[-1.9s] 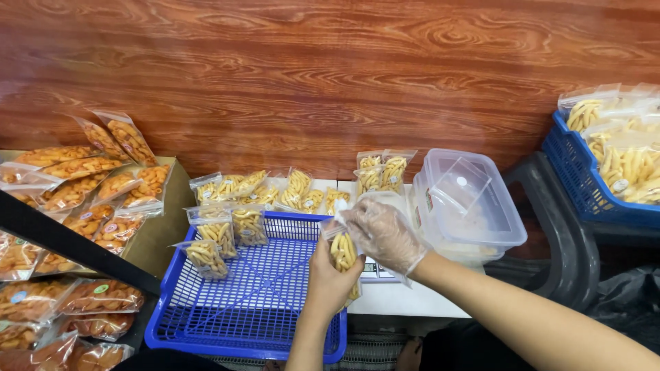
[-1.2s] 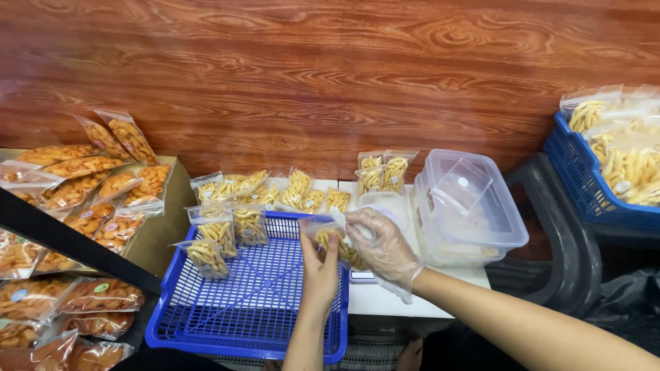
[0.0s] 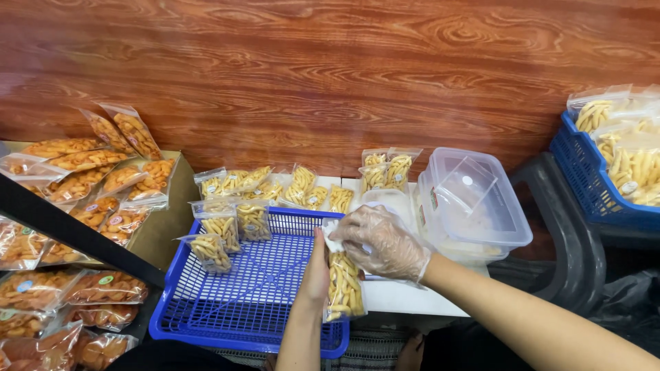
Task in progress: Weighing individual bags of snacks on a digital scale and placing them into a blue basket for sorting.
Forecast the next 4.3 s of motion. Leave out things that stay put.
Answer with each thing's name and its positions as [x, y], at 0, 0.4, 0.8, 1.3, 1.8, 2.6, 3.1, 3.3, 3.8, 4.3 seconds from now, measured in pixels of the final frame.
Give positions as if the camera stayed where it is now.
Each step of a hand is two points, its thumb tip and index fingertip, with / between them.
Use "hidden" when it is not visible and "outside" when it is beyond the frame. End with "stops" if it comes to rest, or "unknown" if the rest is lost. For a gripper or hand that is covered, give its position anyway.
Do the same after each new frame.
white tissue: [333, 238] [339, 222] [341, 221] [343, 221] [336, 226] [338, 229] [330, 249] [324, 276] [329, 242] [334, 240]
left hand: [316, 229]/[357, 233] [328, 231]/[354, 244] [357, 261]/[342, 245] [359, 265]/[345, 246] [362, 270]/[356, 245] [360, 265]/[347, 235] [308, 227]/[334, 218] [307, 229]/[345, 223] [301, 233]/[347, 228] [296, 233]/[350, 239]
right hand: [345, 243]/[335, 238] [347, 231]/[340, 226] [349, 231]/[344, 223] [350, 232]/[346, 229] [344, 240]/[338, 236] [347, 238]/[342, 231] [341, 260]/[336, 254] [339, 272]/[343, 269] [339, 256]/[341, 256] [338, 259]/[355, 262]

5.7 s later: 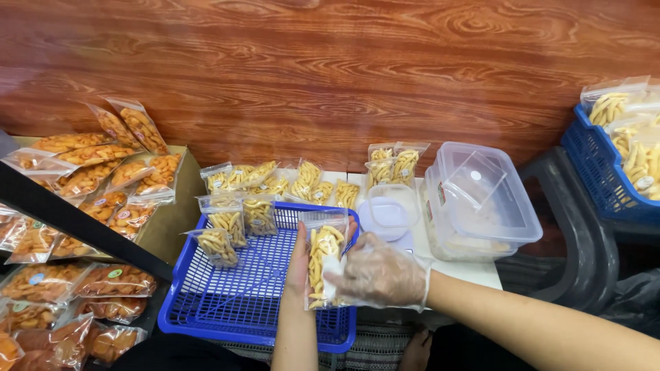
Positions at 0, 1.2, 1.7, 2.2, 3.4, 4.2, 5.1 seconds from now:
clear bag of yellow snack sticks: [325, 261] [337, 271] [343, 267] [338, 265] [345, 257] [329, 253] [338, 261]
white tissue: [333, 273] [337, 243] [339, 230] [334, 246] [342, 216] [324, 290] [329, 257]
left hand: [303, 221]/[352, 224] [312, 223]/[350, 238] [330, 228]/[357, 228] [315, 234]/[333, 226] [312, 225]/[348, 214] [300, 223]/[340, 212] [321, 224]/[356, 229]
right hand: [339, 286]/[324, 273] [348, 261]/[328, 243] [348, 255]/[339, 248] [342, 260]/[333, 253] [351, 231]/[342, 220] [334, 296]/[325, 292] [344, 268]/[326, 257]

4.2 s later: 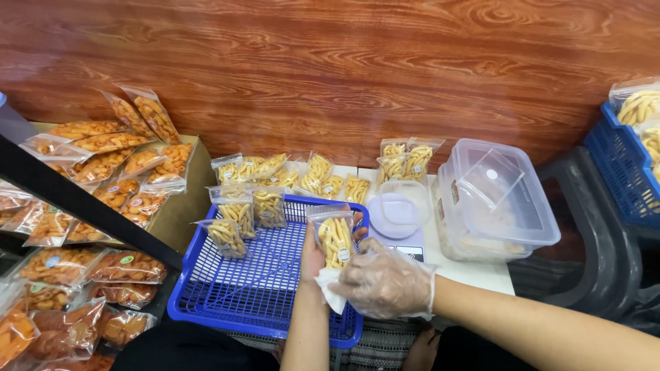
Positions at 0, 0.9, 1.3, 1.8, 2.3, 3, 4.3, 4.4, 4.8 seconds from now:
clear bag of yellow snack sticks: [336, 249] [345, 258] [348, 261] [348, 256] [319, 240] [350, 259] [338, 253] [341, 252] [344, 234]
white tissue: [331, 286] [337, 254] [349, 220] [354, 223] [331, 245] [348, 230] [352, 241] [355, 240] [366, 225]
left hand: [308, 218]/[349, 208] [329, 220]/[364, 226] [321, 220]/[373, 228] [330, 219]/[354, 216] [305, 217]/[307, 219] [335, 227]/[357, 221] [349, 225]/[341, 213] [355, 229]/[345, 216] [366, 234]/[334, 204]
right hand: [341, 294]/[332, 289] [352, 266]/[334, 253] [358, 237]/[345, 225] [364, 227]/[356, 221] [340, 272]/[330, 256] [360, 241]/[347, 237] [364, 245]/[356, 236] [365, 242]/[359, 231] [366, 220]/[368, 218]

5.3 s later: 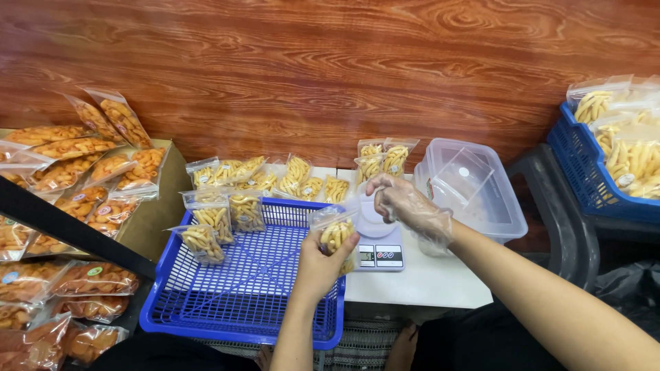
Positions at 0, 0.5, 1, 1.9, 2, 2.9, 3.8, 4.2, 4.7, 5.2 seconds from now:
clear bag of yellow snack sticks: [336, 238] [376, 176] [379, 196] [379, 205] [379, 205] [380, 200] [380, 163] [331, 198] [257, 213] [247, 223]
white tissue: hidden hidden hidden hidden hidden hidden hidden [378, 204] [283, 204] [260, 198]
left hand: [360, 235]/[344, 228] [329, 221]/[301, 204] [323, 221]/[307, 212] [317, 221]/[308, 214] [316, 221]/[307, 214] [308, 220]/[302, 214] [210, 200]/[188, 193] [208, 125]/[201, 112] [237, 178]/[230, 166] [236, 184]/[228, 173]
right hand: [374, 199]/[365, 195] [401, 176]/[397, 171] [405, 197]/[399, 194] [393, 218]/[391, 205] [389, 221]/[389, 207] [396, 207]/[400, 203] [406, 181]/[404, 179] [358, 206]/[355, 204] [272, 210]/[270, 206] [251, 210]/[254, 204]

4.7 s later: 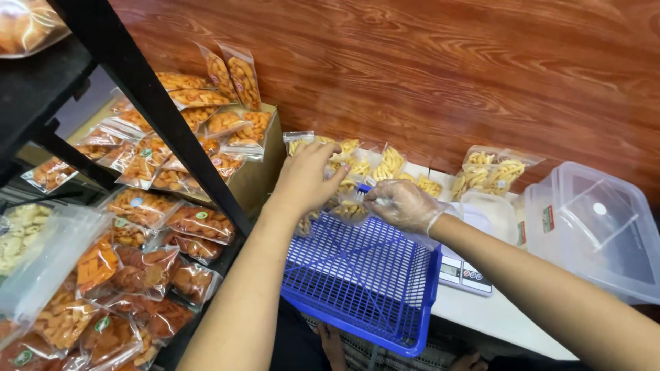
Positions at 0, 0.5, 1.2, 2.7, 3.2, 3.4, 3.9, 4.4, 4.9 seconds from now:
clear bag of yellow snack sticks: [349, 204] [335, 212] [340, 210] stops
white tissue: [381, 202] [355, 190] [424, 175] [526, 173] [507, 226] [496, 218] [469, 213] [449, 220] [455, 211]
clear bag of yellow snack sticks: [471, 179] [471, 179] hidden [455, 194] [469, 253] [470, 252] [464, 261] [455, 260] [458, 260]
left hand: [346, 167]/[339, 153] [344, 173]/[335, 159] [348, 176]/[341, 158] [474, 235]/[444, 169] [503, 263]/[473, 227] [501, 264]/[477, 223] [489, 269]/[469, 239] [486, 268]/[465, 222] [483, 272]/[473, 230]
right hand: [369, 205]/[365, 201] [345, 201]/[348, 194] [421, 183]/[416, 173] [507, 182]/[515, 182] [525, 221]/[518, 226] [503, 229]/[494, 211] [474, 225]/[476, 212] [464, 236]/[454, 224] [473, 231]/[462, 218]

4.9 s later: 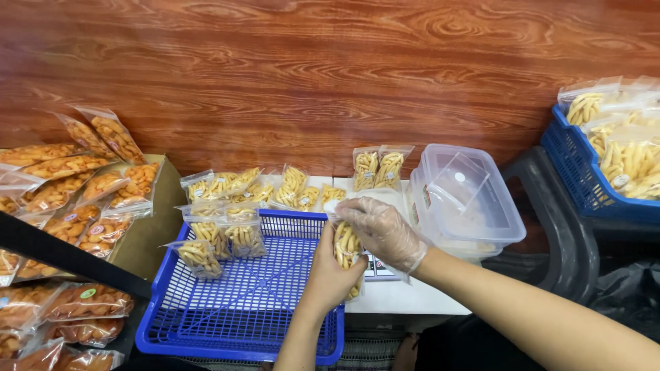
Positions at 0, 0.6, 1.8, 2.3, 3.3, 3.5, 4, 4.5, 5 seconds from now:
white tissue: [332, 209] [332, 214] [333, 214] [365, 203] [341, 219] [335, 222] [328, 230] [337, 234] [350, 219]
clear bag of yellow snack sticks: [348, 253] [341, 253] [342, 251] [335, 247] [339, 259] [336, 260] [336, 263] [333, 262] [340, 255]
left hand: [365, 257]/[352, 222] [360, 252]/[344, 219] [356, 258]/[340, 214] [351, 245]/[315, 197] [354, 247]/[339, 209] [354, 250]/[344, 222] [354, 251]/[343, 225] [355, 251]/[341, 220] [360, 253]/[349, 213]
right hand: [353, 222]/[336, 214] [345, 223]/[337, 218] [347, 227]/[336, 220] [370, 216]/[358, 210] [348, 227]/[339, 223] [344, 230]/[334, 221] [342, 238]/[329, 228] [351, 237]/[339, 232] [352, 232]/[345, 227]

